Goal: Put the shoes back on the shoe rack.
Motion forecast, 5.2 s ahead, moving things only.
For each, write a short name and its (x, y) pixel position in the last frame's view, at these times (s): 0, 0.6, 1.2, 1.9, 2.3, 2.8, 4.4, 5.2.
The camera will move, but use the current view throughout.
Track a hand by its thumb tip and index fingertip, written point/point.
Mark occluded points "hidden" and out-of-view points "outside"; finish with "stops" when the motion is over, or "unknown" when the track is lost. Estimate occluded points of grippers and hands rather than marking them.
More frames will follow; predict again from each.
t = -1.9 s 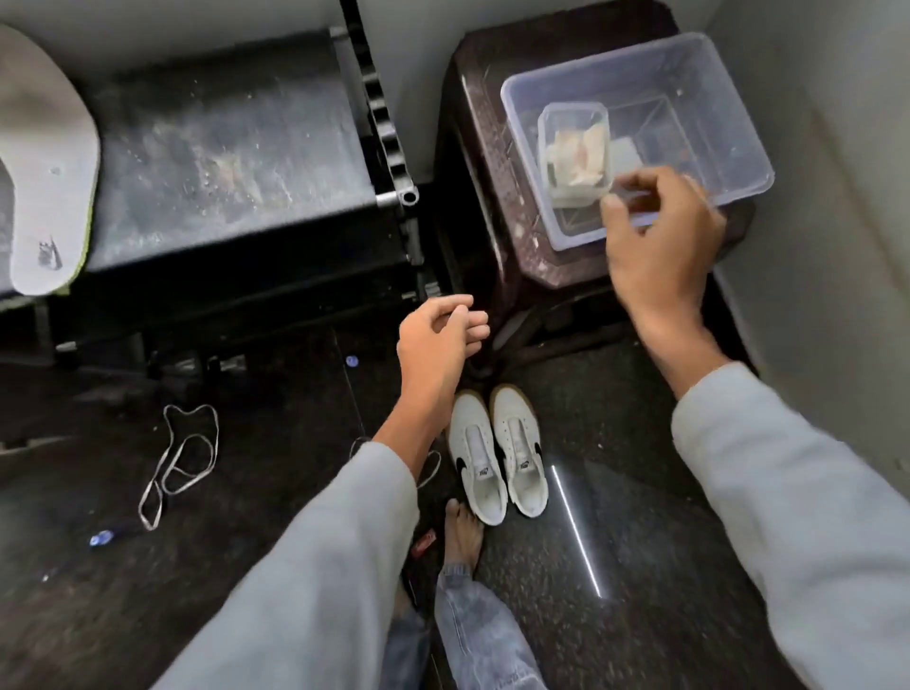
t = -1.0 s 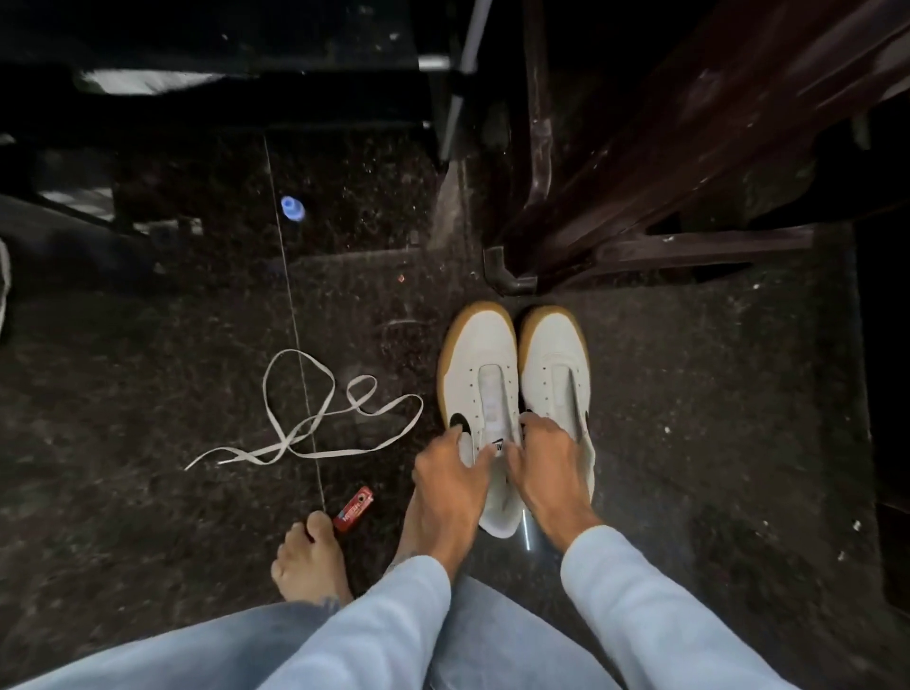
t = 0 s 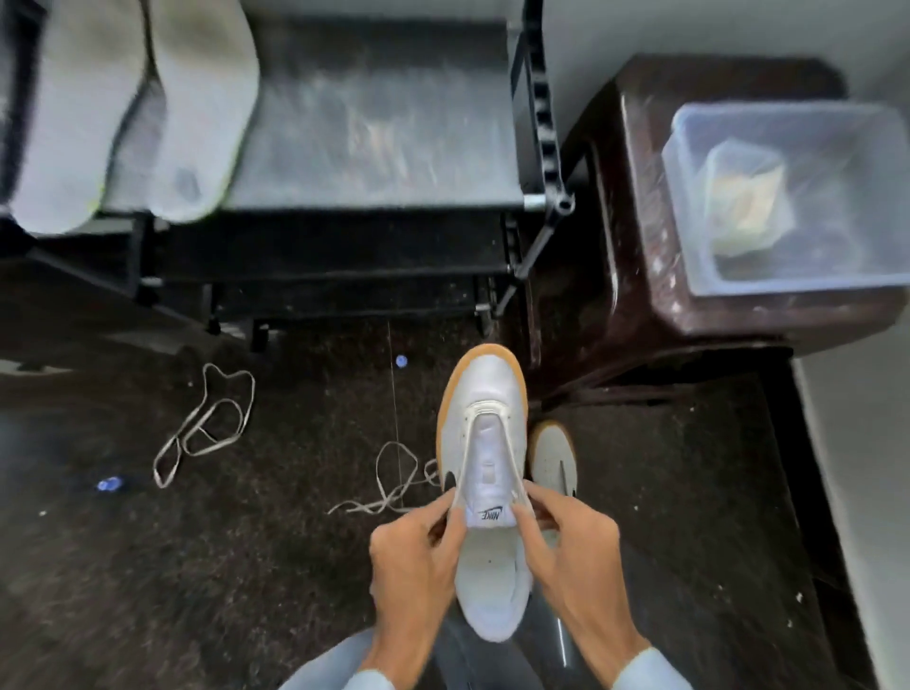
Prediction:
white Nike sneaker: (486, 484) (328, 157) (322, 75) (324, 85) stops
white Nike sneaker: (555, 467) (555, 467) (555, 467) (555, 467) (555, 467) (554, 490) (413, 209) (486, 13)
left hand: (472, 498)/(473, 483) (260, 116)/(265, 118) (250, 1)/(261, 17) (429, 392)/(442, 376) (529, 503)/(541, 492) (552, 513)/(537, 508) (357, 226)/(365, 232) (444, 16)/(439, 50)
right hand: (514, 509)/(514, 485) (350, 100)/(351, 105) outside/(337, 15) (523, 399)/(523, 368) (589, 524)/(584, 504) (566, 521)/(570, 509) (452, 280)/(443, 244) (513, 39)/(517, 38)

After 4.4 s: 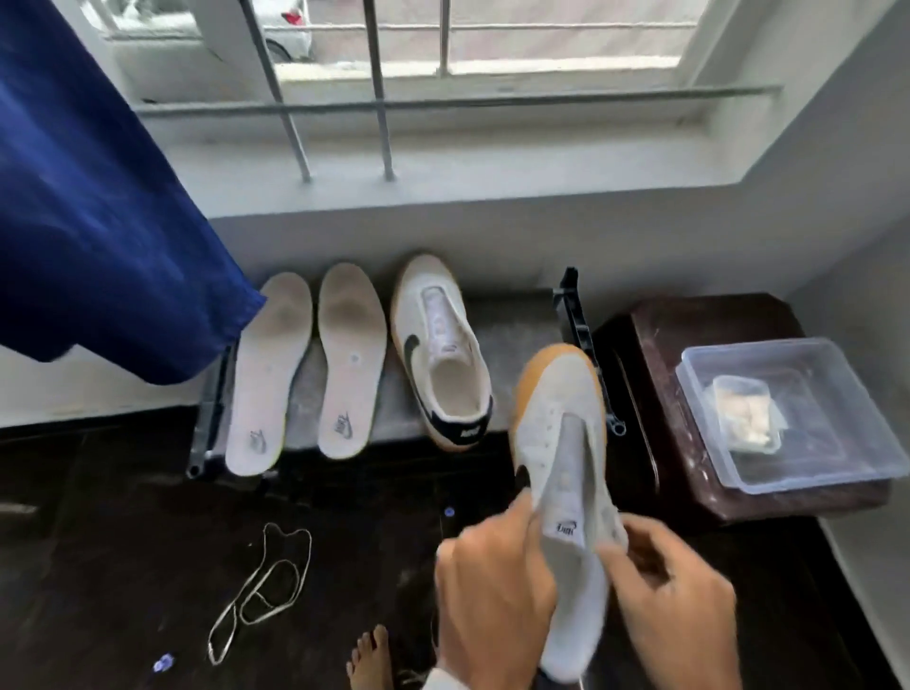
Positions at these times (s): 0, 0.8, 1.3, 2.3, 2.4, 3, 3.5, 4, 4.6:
white Nike sneaker: (566, 505) (562, 325) (551, 307) (551, 307) (551, 307) (559, 326) (532, 335) (528, 341) (528, 341)
left hand: (539, 524)/(538, 522) (534, 327)/(530, 342) (423, 367)/(398, 349) (426, 332)/(427, 338) (439, 333)/(429, 329) (529, 344)/(528, 350) (510, 360)/(518, 365) (535, 375)/(511, 349) (569, 552)/(544, 506)
right hand: (588, 543)/(592, 533) (581, 341)/(582, 338) (499, 333)/(494, 318) (473, 334)/(485, 352) (485, 321)/(488, 335) (567, 342)/(570, 338) (564, 336)/(558, 324) (556, 358)/(565, 326) (561, 488)/(576, 421)

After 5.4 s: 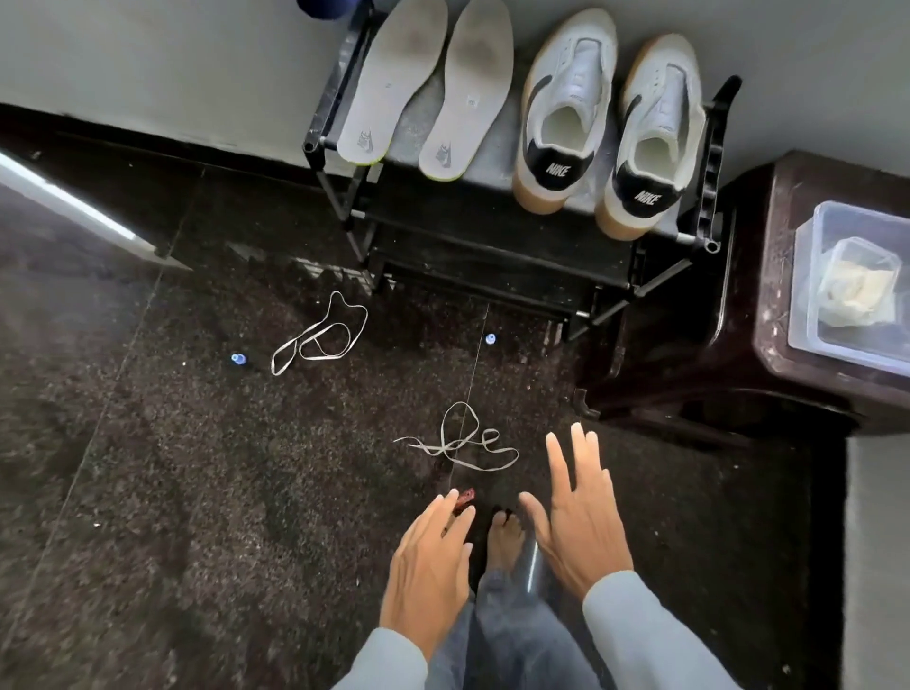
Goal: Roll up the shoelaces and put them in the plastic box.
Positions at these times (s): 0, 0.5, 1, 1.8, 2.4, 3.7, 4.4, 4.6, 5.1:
white shoelace: (462, 442) (462, 442) (462, 442) (456, 450) (564, 555) (595, 448) (871, 370) (772, 319) (792, 382)
left hand: (466, 565)/(471, 523) (427, 514)/(429, 493) (400, 446)/(397, 433) (451, 477)/(456, 472) (601, 672)/(638, 686) unknown
right hand: (526, 492)/(555, 443) (472, 499)/(479, 459) (444, 466)/(441, 441) (463, 484)/(458, 439) (700, 636)/(660, 620) unknown

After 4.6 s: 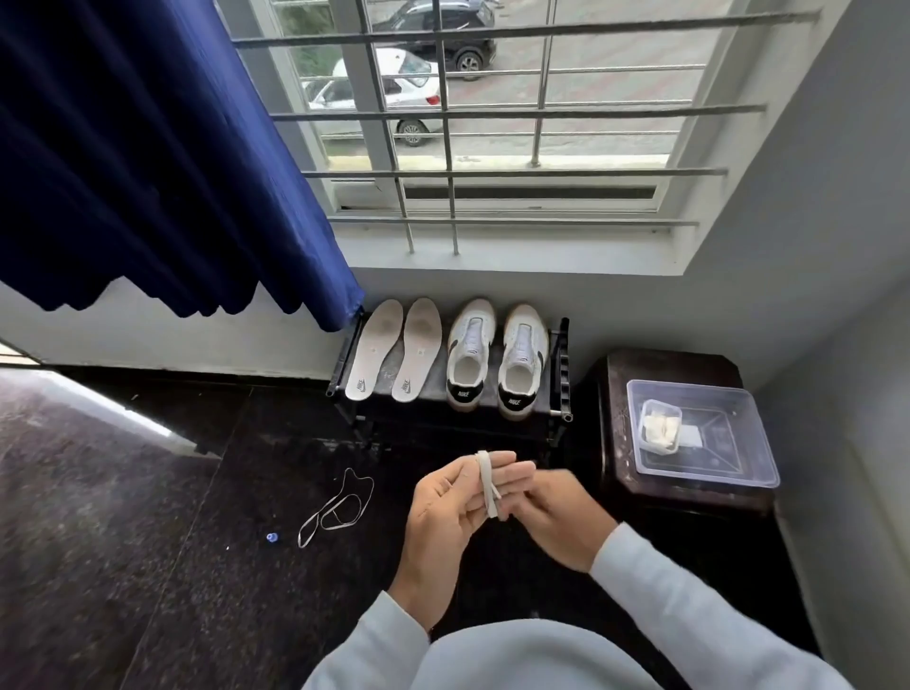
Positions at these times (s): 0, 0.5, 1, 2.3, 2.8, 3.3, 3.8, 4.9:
white shoelace: (488, 485) (493, 507) (459, 501) (457, 518) (433, 487) (441, 479) (445, 495) (423, 480)
left hand: (477, 460)/(517, 458) (484, 482)/(520, 488) (438, 466)/(482, 478) (438, 480)/(479, 522) (404, 453)/(453, 465) (395, 454)/(461, 461) (418, 475)/(468, 484) (386, 469)/(432, 461)
right hand: (501, 494)/(504, 516) (483, 435)/(496, 456) (459, 453)/(466, 483) (455, 467)/(464, 500) (429, 543)/(443, 582) (444, 506)/(448, 544) (423, 509)/(437, 516) (406, 505)/(412, 478)

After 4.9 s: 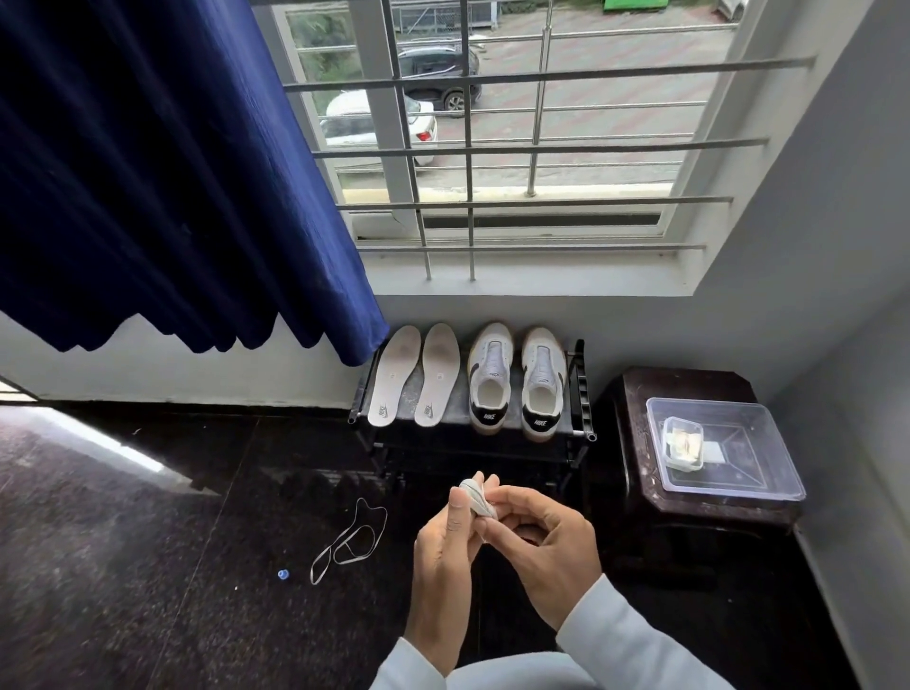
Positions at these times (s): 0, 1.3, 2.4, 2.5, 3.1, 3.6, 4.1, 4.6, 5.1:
white shoelace: (478, 501) (452, 503) (681, 450) (691, 452) (732, 459) (729, 446) (717, 460) stops
left hand: (459, 489)/(498, 480) (426, 479)/(476, 492) (688, 446)/(689, 449) (689, 433)/(692, 431) (750, 432)/(747, 432) (724, 431)/(725, 431) (709, 446)/(711, 438) (671, 456)/(671, 443) (507, 555)/(491, 519)
right hand: (476, 525)/(482, 498) (427, 502)/(439, 503) (689, 443)/(695, 448) (699, 442)/(700, 449) (749, 439)/(743, 445) (746, 438)/(745, 439) (728, 454)/(728, 452) (724, 459)/(720, 451) (530, 534)/(549, 494)

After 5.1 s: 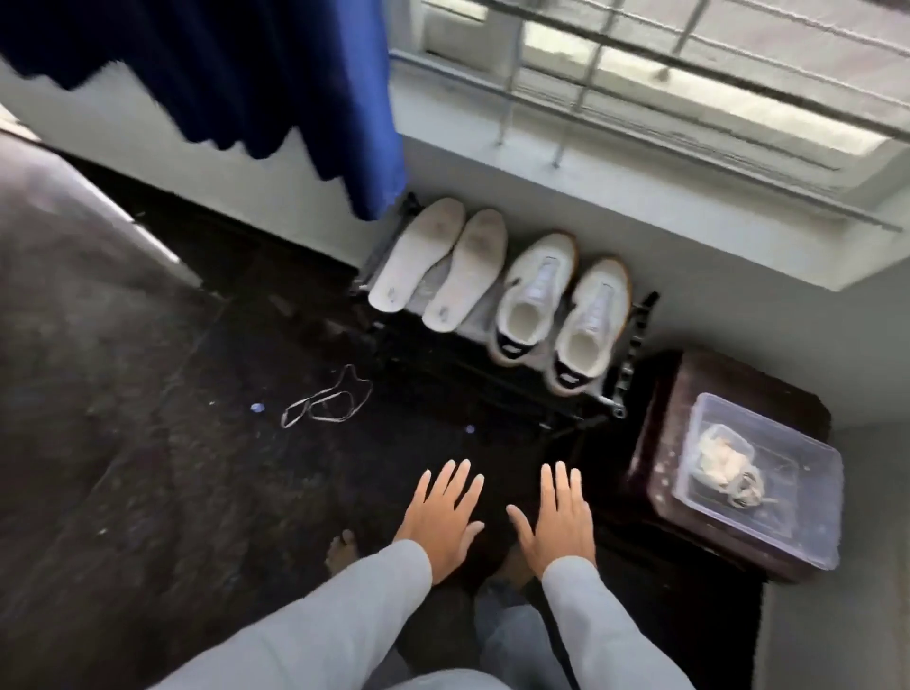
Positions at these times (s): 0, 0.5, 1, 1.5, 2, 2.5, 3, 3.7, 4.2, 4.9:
white shoelace: (328, 400) (328, 400) (328, 400) (328, 400) (303, 384) (187, 358) (196, 400) (500, 592) (514, 622) (571, 598)
left hand: (477, 516)/(474, 468) (220, 479)/(225, 456) (239, 421)/(241, 413) (266, 428)/(269, 421) (251, 410)/(255, 397) (148, 342)/(183, 338) (152, 367)/(199, 398) (516, 636)/(560, 615) (568, 566)/(614, 586) (601, 662)/outside
right hand: (512, 501)/(549, 465) (308, 451)/(347, 415) (276, 409)/(285, 402) (305, 418)/(301, 410) (279, 411)/(278, 409) (161, 365)/(165, 348) (137, 428)/(128, 426) (467, 669)/outside outside (620, 536)/(609, 556)

